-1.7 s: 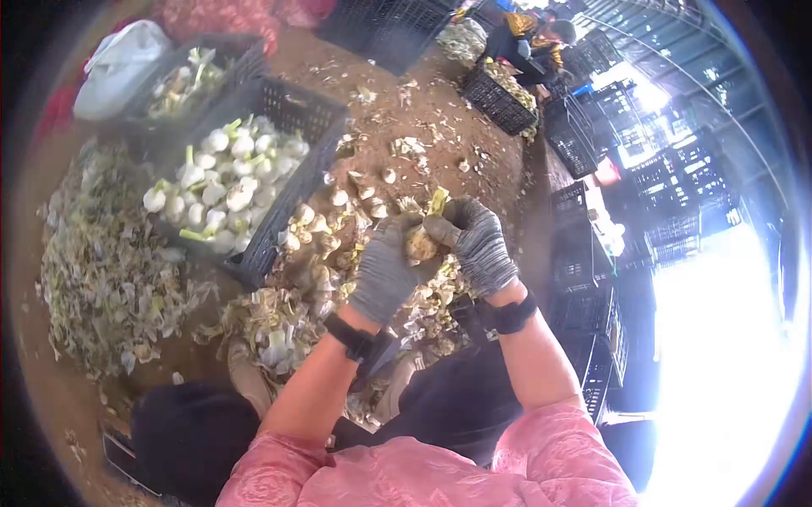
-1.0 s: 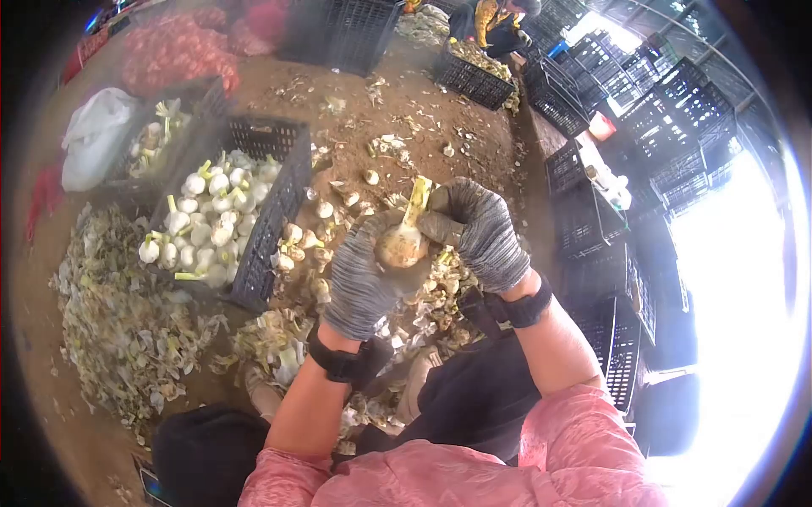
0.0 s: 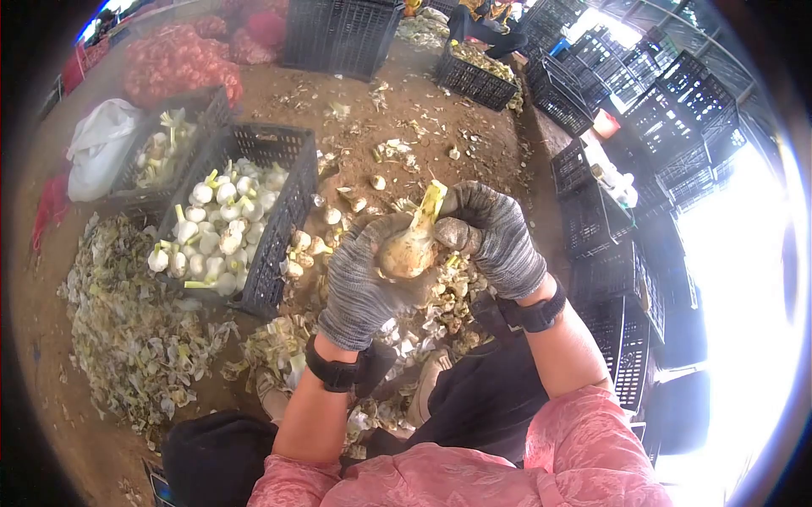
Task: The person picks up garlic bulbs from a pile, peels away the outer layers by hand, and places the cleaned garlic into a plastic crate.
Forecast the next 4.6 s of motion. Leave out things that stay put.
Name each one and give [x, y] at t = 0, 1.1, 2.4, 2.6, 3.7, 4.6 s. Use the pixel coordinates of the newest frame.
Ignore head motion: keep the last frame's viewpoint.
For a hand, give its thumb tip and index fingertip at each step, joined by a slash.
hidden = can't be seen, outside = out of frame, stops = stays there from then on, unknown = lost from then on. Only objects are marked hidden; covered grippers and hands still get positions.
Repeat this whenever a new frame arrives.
garlic bulb with long green stem: [409, 250] [372, 219] [381, 246] [372, 227] [388, 220] [392, 212]
left hand: [432, 276]/[409, 223] [378, 236]/[369, 193] [380, 269]/[379, 213] [373, 252]/[364, 203] [366, 229]/[361, 218] [391, 241]/[373, 223]
right hand: [437, 231]/[437, 212] [404, 231]/[411, 217] [455, 186]/[442, 197] [426, 275]/[403, 220] [424, 243]/[395, 222] [411, 227]/[417, 209]

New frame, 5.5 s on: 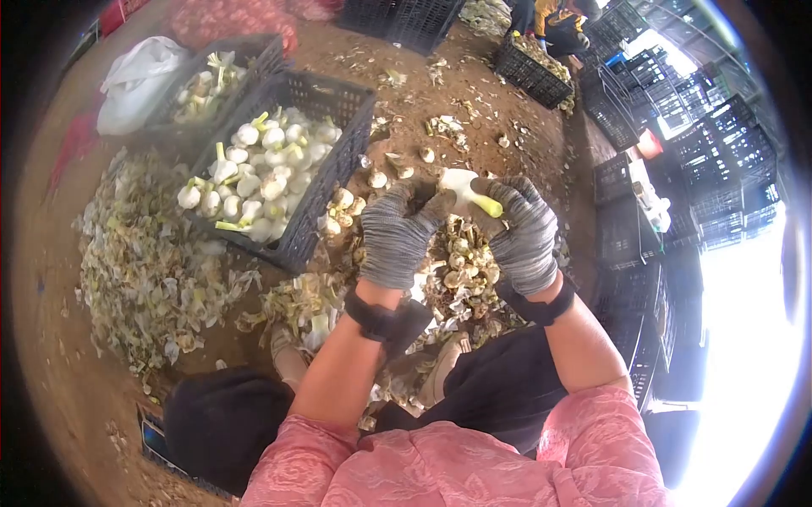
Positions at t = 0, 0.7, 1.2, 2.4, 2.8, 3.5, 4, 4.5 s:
garlic bulb with long green stem: [458, 188] [426, 181] [413, 175] hidden hidden hidden hidden hidden
white garlic bulb with short stem: hidden hidden hidden hidden hidden hidden [336, 149] [440, 173]
left hand: [450, 196]/[440, 188] [407, 180]/[408, 179] [393, 177]/[389, 173] [363, 272]/[353, 267] [398, 247]/[376, 221] [377, 221]/[377, 218] [356, 191]/[357, 188] [441, 192]/[432, 182]
right hand: [480, 208]/[483, 183] [448, 190]/[451, 178] [434, 192]/[430, 172] [404, 246]/[411, 242] [412, 230]/[413, 227] [301, 166]/[291, 159] [340, 142]/[338, 139] [458, 175]/[446, 167]

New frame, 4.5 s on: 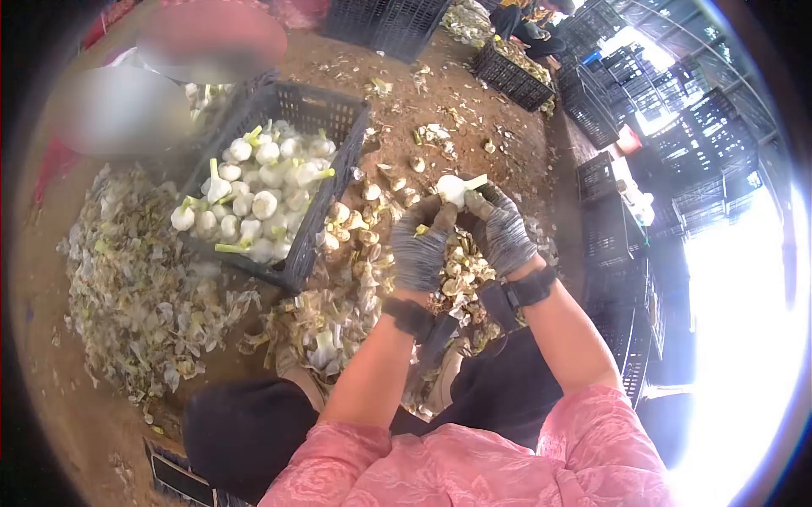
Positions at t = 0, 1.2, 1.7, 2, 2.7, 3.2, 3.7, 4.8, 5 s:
white garlic bulb with short stem: [452, 190] [443, 205] [423, 200] [395, 190] hidden hidden hidden hidden hidden
garlic bulb with thin yellowish stem: hidden hidden hidden hidden [494, 225] [549, 254] [559, 257] [528, 250] [531, 252]
left hand: [454, 209]/[442, 198] [429, 207]/[427, 207] [405, 198]/[400, 197] [386, 211]/[384, 210] [508, 247]/[487, 202] [561, 290]/[554, 229] [570, 293]/[563, 235] [543, 278]/[526, 214] [546, 286]/[533, 214]
right hand: [471, 192]/[457, 183] [461, 195]/[444, 197] [440, 195]/[427, 188] [410, 185]/[399, 182] [511, 219]/[498, 208] [566, 258]/[560, 239] [589, 268]/[578, 241] [546, 264]/[550, 245] [555, 249]/[558, 233]

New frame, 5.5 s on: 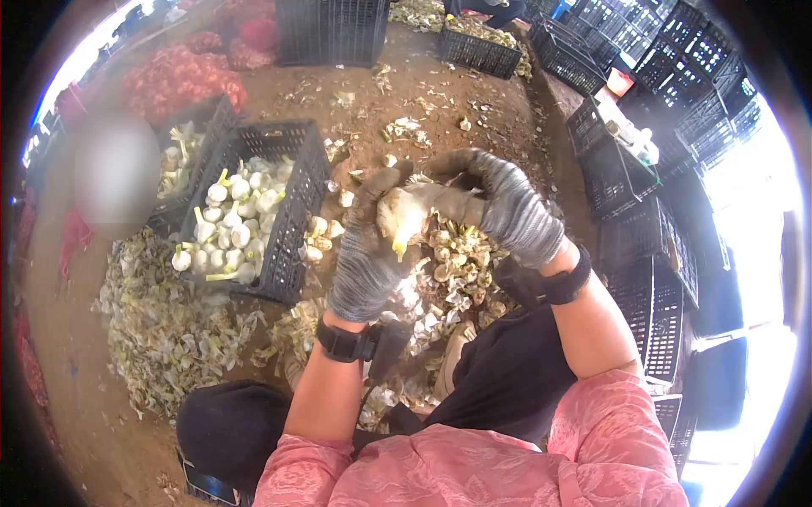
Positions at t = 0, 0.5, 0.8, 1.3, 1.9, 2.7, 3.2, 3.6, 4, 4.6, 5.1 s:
garlic bulb with thin yellowish stem: [401, 214] [407, 219] [401, 221] [407, 217] [409, 196] [409, 197] [400, 205] [402, 198] [397, 198] [396, 199] [303, 191]
left hand: [420, 241]/[396, 178] [439, 244]/[411, 190] [434, 249]/[410, 192] [421, 236]/[403, 185] [415, 224]/[391, 179] [386, 208]/[385, 194] [384, 205]/[387, 192] [393, 212]/[387, 192] [404, 215]/[390, 190] [388, 208]/[377, 191] [283, 190]/[323, 177]
right hand: [440, 200]/[440, 182] [447, 185]/[448, 162] [434, 224]/[430, 196] [458, 179]/[460, 167] [421, 205]/[421, 173] [433, 196]/[430, 179] [425, 212]/[422, 196] [428, 201]/[426, 187] [424, 203]/[423, 190] [423, 202]/[419, 186] [338, 207]/[329, 185]

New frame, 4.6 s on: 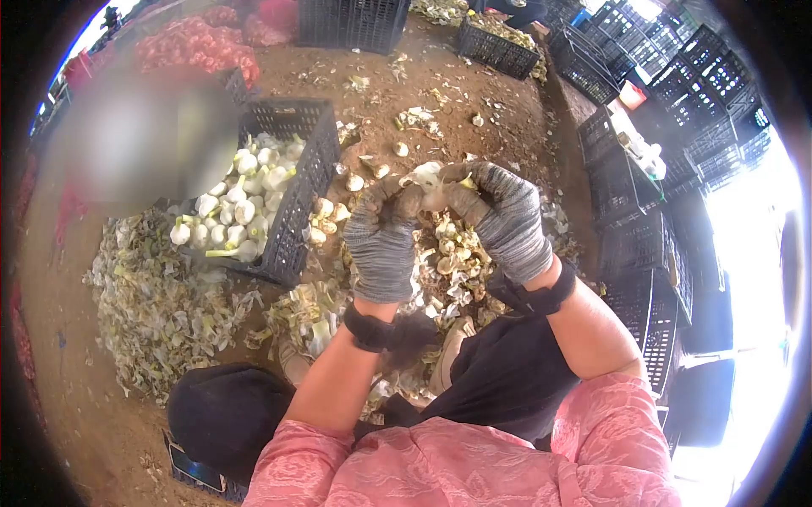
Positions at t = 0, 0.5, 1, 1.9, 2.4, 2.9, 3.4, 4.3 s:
garlic bulb with thin yellowish stem: [428, 185] [327, 167] [377, 110] [415, 212] [357, 238] [294, 155] hidden hidden
left hand: [417, 194]/[405, 175] [305, 165]/[345, 156] [320, 169]/[330, 150] [403, 213]/[373, 182] [312, 211]/[319, 201] [344, 270]/[340, 266] [360, 295]/[351, 286] [416, 251]/[400, 234]
right hand: [453, 191]/[450, 175] [370, 187]/[361, 162] [423, 144]/[400, 116] [413, 212]/[400, 208] [379, 221]/[359, 218] [325, 186]/[302, 179] [437, 210]/[428, 200] [420, 235]/[411, 240]

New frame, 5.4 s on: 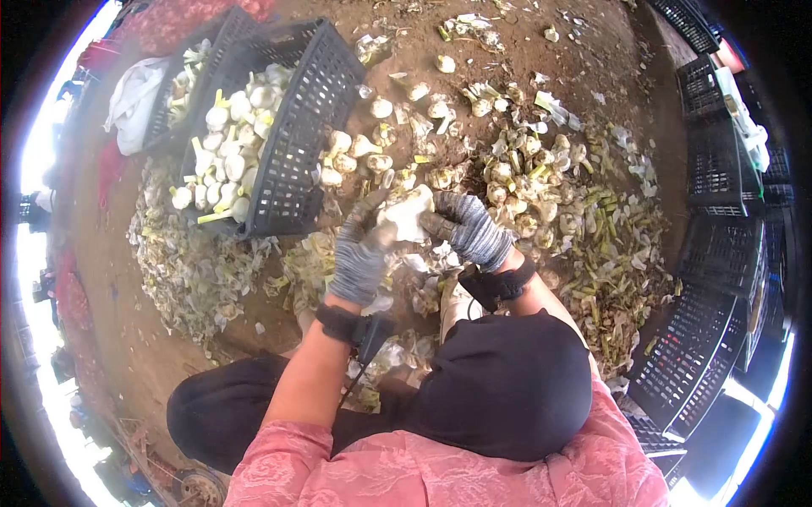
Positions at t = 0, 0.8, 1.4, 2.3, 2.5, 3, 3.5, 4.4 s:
round garlic bulb: hidden hidden hidden [423, 242] [419, 244] [407, 233] [413, 245] [412, 250]
left hand: [385, 215]/[394, 198] [373, 212]/[379, 199] [386, 218]/[391, 239] [443, 255]/[424, 219] [440, 261]/[425, 221] [420, 237]/[420, 221] [412, 268]/[417, 228] [413, 253]/[414, 228]
right hand: [424, 222]/[426, 219] [430, 211]/[424, 203] [500, 220]/[510, 202] [427, 231]/[435, 220] [435, 230]/[432, 224] [438, 238]/[434, 230] [480, 209]/[462, 188] [447, 233]/[453, 222]

